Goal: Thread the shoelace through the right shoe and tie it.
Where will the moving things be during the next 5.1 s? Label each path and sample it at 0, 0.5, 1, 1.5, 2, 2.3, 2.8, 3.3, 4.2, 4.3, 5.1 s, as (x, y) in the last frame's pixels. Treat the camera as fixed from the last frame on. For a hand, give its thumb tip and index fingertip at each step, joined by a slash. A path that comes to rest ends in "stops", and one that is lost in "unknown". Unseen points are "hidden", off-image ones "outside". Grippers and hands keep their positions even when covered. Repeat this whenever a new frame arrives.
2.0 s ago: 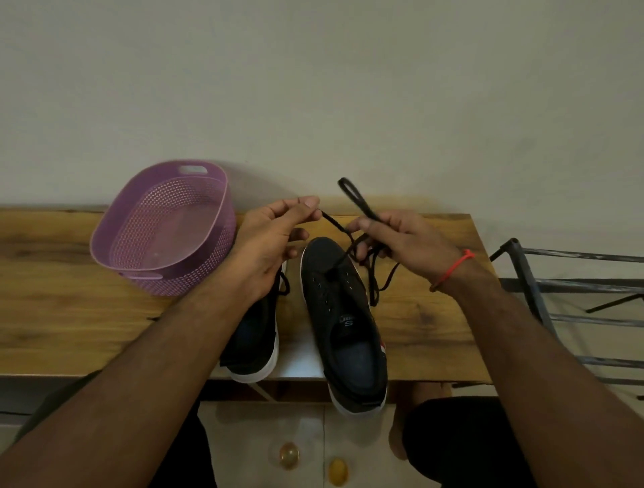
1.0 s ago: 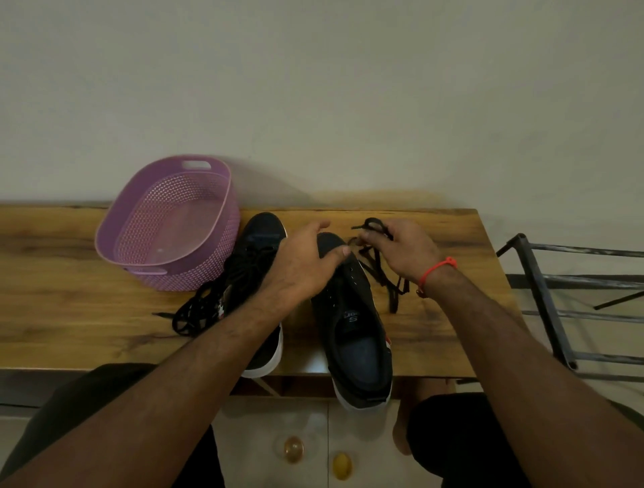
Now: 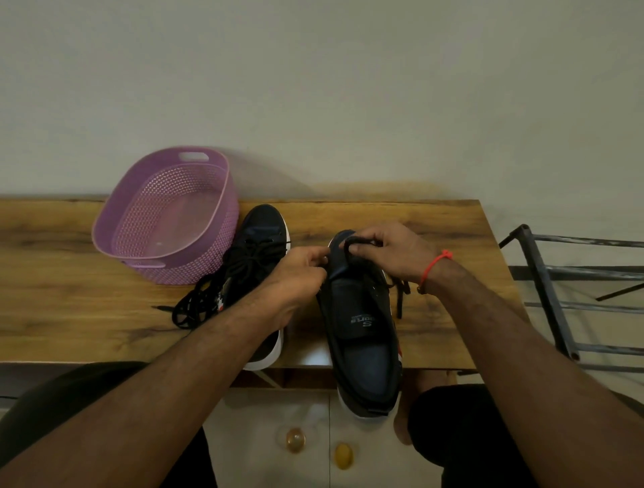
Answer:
black shoelace: (392, 274) (383, 267) (391, 263) (388, 267) (395, 297) (396, 300) (397, 298) (384, 305) (328, 239) (311, 214) (325, 226)
black sneaker with white sole: (360, 322) (363, 322) (363, 324) (362, 323) (362, 323) (362, 323) (362, 324) (345, 319) (357, 318) stops
left hand: (323, 279)/(344, 254) (319, 285)/(335, 257) (334, 270)/(335, 239) (334, 271)/(323, 248) (328, 266)/(328, 270) (327, 262)/(329, 271) (324, 261)/(320, 261) (305, 223)/(309, 228) (316, 212)/(322, 212) (268, 159)/(284, 162) (303, 177)/(307, 188)
right hand: (353, 245)/(341, 247) (357, 228)/(348, 249) (362, 214)/(367, 224) (361, 241)/(351, 237) (341, 271)/(340, 256) (339, 272)/(343, 253) (349, 256)/(348, 247) (323, 281)/(321, 243) (344, 268)/(327, 248) (346, 267)/(329, 249) (363, 260)/(344, 238)

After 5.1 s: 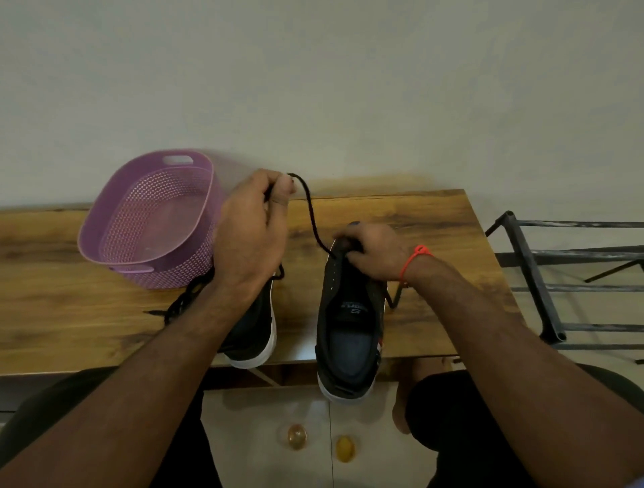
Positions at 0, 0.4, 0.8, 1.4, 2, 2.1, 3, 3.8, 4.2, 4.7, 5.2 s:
black shoelace: (313, 221) (372, 229) (350, 237) (382, 190) (352, 230) (357, 233) (353, 239) (365, 221) stops
left hand: (286, 173)/(292, 185) (329, 236)/(327, 200) (341, 200)/(345, 205) (295, 184)/(304, 180) (344, 231)/(350, 211) (352, 240)/(356, 223) (355, 220)/(368, 211) (365, 248)/(365, 243) (374, 260)/(371, 254) (376, 262)/(372, 255) (366, 273)/(359, 224)
right hand: (352, 253)/(333, 233) (377, 201)/(356, 196) (362, 195)/(365, 203) (415, 168)/(405, 153) (360, 259)/(372, 255) (369, 256)/(374, 254) (350, 228)/(366, 234) (365, 265)/(372, 259) (391, 268)/(378, 257) (389, 265)/(380, 257) (415, 264)/(416, 266)

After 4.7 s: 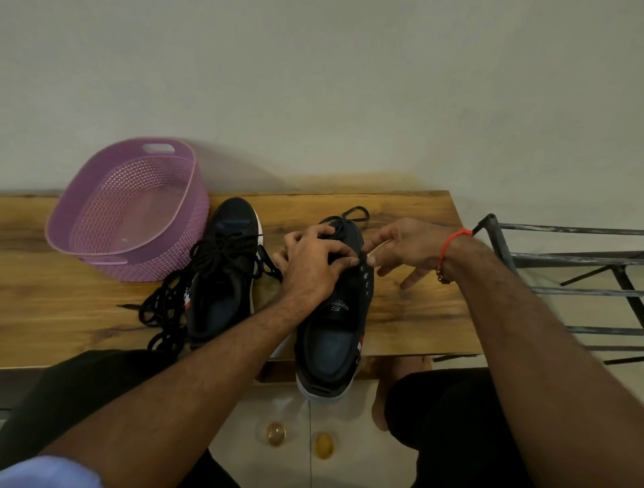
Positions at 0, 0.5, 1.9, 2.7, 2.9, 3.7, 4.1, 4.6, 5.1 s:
black shoelace: (350, 215) (349, 216) (393, 270) (360, 260) (380, 270) (367, 262) (352, 258) stops
black sneaker with white sole: (335, 308) (334, 308) (311, 319) (301, 325) (302, 326) (322, 333) stops
left hand: (358, 260)/(355, 253) (348, 271)/(343, 221) (314, 253)/(301, 220) (320, 254)/(306, 230) (313, 251)/(307, 243) (286, 248)/(278, 238) (311, 254)/(310, 251) (305, 247)/(298, 255) (293, 253)/(305, 246)
right hand: (371, 263)/(363, 255) (397, 263)/(399, 265) (432, 299)/(443, 288) (357, 266)/(358, 261) (399, 278)/(406, 280) (399, 267)/(400, 266) (355, 265)/(353, 250) (361, 258)/(364, 258) (362, 260)/(366, 271)

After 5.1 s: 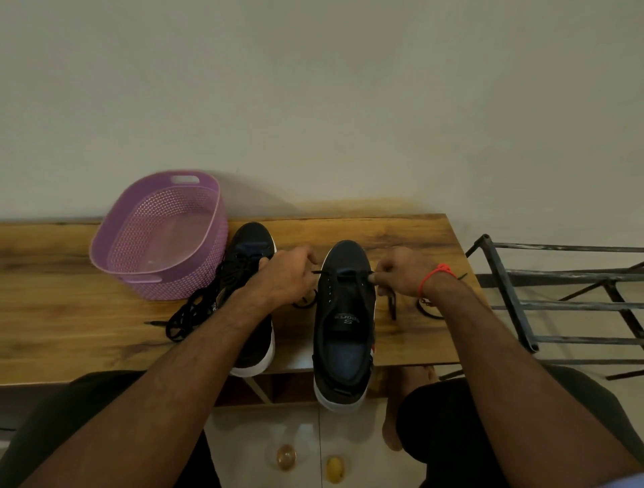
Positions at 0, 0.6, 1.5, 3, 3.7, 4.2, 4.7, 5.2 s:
black shoelace: (362, 274) (378, 233) outside outside outside outside outside (454, 268)
left hand: (310, 270)/(320, 264) (339, 154)/(372, 163) unknown
right hand: (371, 276)/(375, 286) (373, 151)/(361, 170) unknown

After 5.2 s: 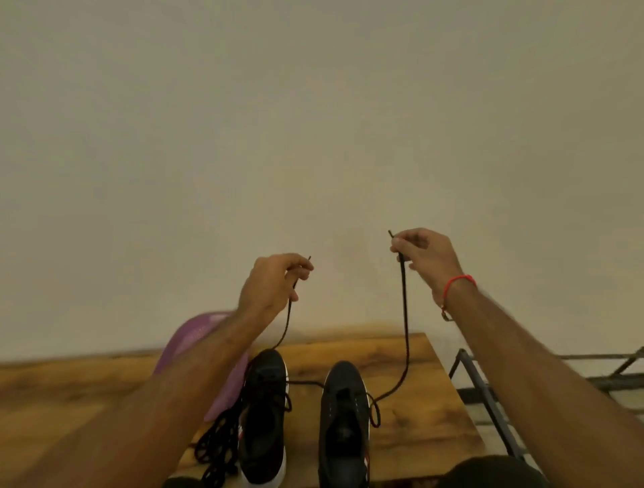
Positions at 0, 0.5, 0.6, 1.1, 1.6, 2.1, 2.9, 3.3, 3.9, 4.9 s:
black shoelace: (401, 380) (365, 377) (363, 378) (329, 387) (323, 388) (321, 386) (322, 390) (316, 381) (310, 387) (299, 366)
black sneaker with white sole: (344, 431) (339, 417) (339, 417) (333, 414) (336, 415) (338, 415) (339, 417) (337, 413) (340, 419) (342, 422)
left hand: (299, 268)/(309, 269) (342, 396)/(334, 383) (341, 400)/(333, 386) (317, 389)/(324, 397) (312, 388)/(326, 392) (316, 385)/(324, 390) (321, 393)/(325, 389) (316, 374)/(316, 373) (318, 403)/(306, 409) (241, 324)/(252, 330)
right hand: (394, 244)/(393, 243) (360, 379)/(358, 383) (353, 384)/(352, 389) (334, 391)/(333, 389) (328, 392)/(328, 391) (329, 390)/(330, 389) (330, 390)/(330, 390) (320, 383)/(320, 374) (324, 400)/(325, 387) (326, 401)/(326, 388)

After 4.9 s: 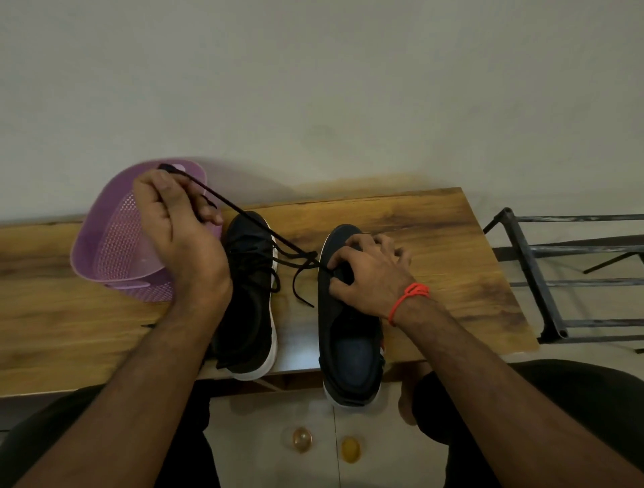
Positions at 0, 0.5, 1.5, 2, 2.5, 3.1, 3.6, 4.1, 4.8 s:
black shoelace: (282, 241) (307, 268) (322, 253) (324, 251) (335, 264) (361, 271) (366, 271) (370, 271) (384, 277)
left hand: (163, 171)/(186, 182) (313, 307)/(322, 296) (318, 219)/(304, 208) (315, 215)/(300, 206) (342, 240)/(339, 234) (360, 270)/(355, 265) (363, 270)/(359, 267) (361, 279)/(349, 252) (353, 278)/(318, 225)
right hand: (327, 282)/(327, 264) (329, 281)/(328, 267) (336, 236)/(327, 246) (338, 244)/(338, 239) (345, 245)/(362, 252) (377, 272)/(368, 277) (377, 271)/(368, 278) (385, 264)/(394, 273) (420, 292)/(433, 282)

